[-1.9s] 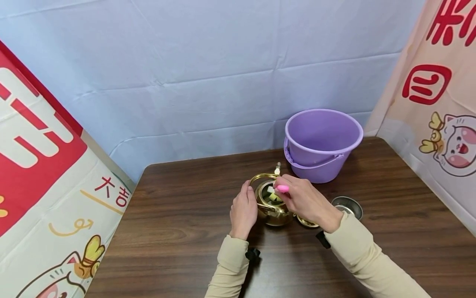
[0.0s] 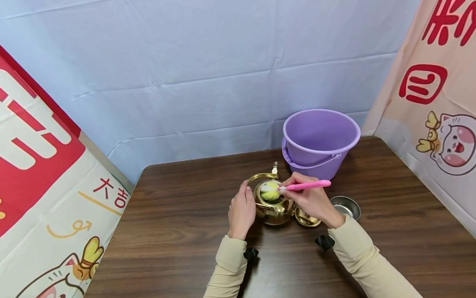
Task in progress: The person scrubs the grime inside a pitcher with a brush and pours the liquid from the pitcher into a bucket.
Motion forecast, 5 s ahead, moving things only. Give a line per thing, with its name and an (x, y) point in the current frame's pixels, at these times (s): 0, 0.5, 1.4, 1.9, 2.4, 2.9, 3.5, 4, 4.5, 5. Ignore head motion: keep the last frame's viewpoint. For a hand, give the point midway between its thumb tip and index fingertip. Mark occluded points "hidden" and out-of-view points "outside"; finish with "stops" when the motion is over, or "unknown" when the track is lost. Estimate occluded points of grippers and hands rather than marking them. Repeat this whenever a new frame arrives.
sponge brush with pink handle: (289, 188) (290, 187) (286, 178) (284, 177) (280, 177) (280, 180) (282, 179) (284, 181) (281, 190) (283, 191)
right hand: (287, 192) (290, 191) (286, 180) (283, 180) (280, 181) (280, 185) (282, 183) (284, 184) (286, 191) (286, 192)

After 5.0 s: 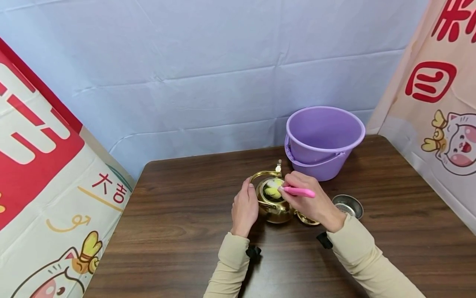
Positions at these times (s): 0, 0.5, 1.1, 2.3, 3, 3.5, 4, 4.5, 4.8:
sponge brush with pink handle: (286, 190) (290, 185) (291, 181) (288, 176) (290, 174) (291, 171) (288, 165) (280, 167) (276, 170)
right hand: (289, 190) (289, 188) (289, 185) (288, 180) (291, 178) (292, 173) (289, 167) (280, 169) (275, 172)

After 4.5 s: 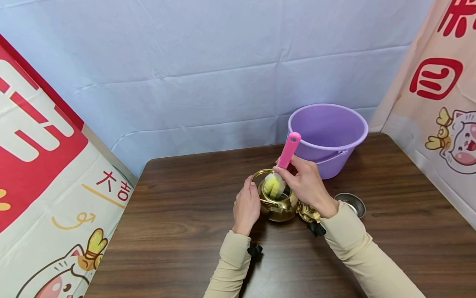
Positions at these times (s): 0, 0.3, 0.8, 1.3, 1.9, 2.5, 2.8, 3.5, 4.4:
sponge brush with pink handle: (282, 166) (277, 168) (278, 173) (283, 177) (288, 174) (288, 170) (286, 167) (279, 167) (276, 176)
right hand: (282, 167) (277, 170) (277, 179) (284, 183) (289, 180) (289, 174) (287, 170) (278, 171) (276, 183)

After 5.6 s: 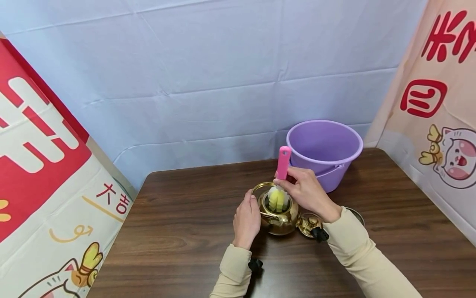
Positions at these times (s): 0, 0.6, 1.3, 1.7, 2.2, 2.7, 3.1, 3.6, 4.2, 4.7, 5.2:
sponge brush with pink handle: (281, 178) (273, 181) (278, 187) (284, 184) (285, 181) (279, 178) (275, 181) (275, 184) (281, 187) (286, 184) (291, 180)
right hand: (281, 181) (273, 186) (279, 193) (284, 190) (285, 186) (279, 183) (276, 185) (275, 189) (281, 192) (287, 188) (292, 185)

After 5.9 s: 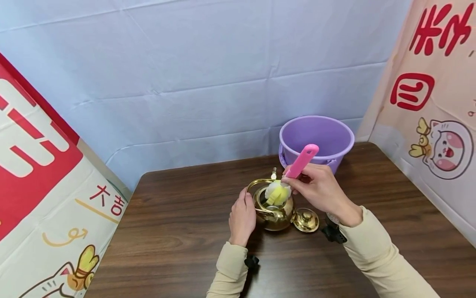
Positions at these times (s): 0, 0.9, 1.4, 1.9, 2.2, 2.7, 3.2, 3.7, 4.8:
sponge brush with pink handle: (290, 175) (302, 180) (310, 182) (325, 185) (342, 187) (374, 190) (397, 194) (406, 207) (403, 245)
right hand: (289, 180) (299, 183) (306, 185) (321, 190) (335, 193) (366, 195) (389, 197) (400, 208) (403, 247)

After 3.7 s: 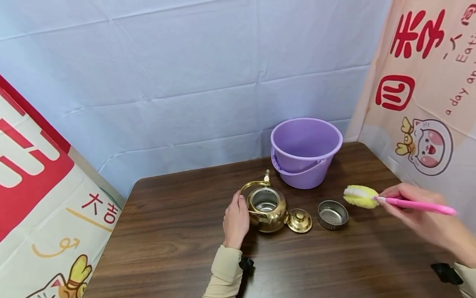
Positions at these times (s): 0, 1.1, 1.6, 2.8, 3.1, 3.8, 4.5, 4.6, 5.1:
sponge brush with pink handle: (390, 201) (390, 239) (386, 244) (386, 244) (381, 238) stops
right hand: (386, 204) (391, 242) (391, 253) (389, 249) (373, 239) (308, 203) (273, 183) stops

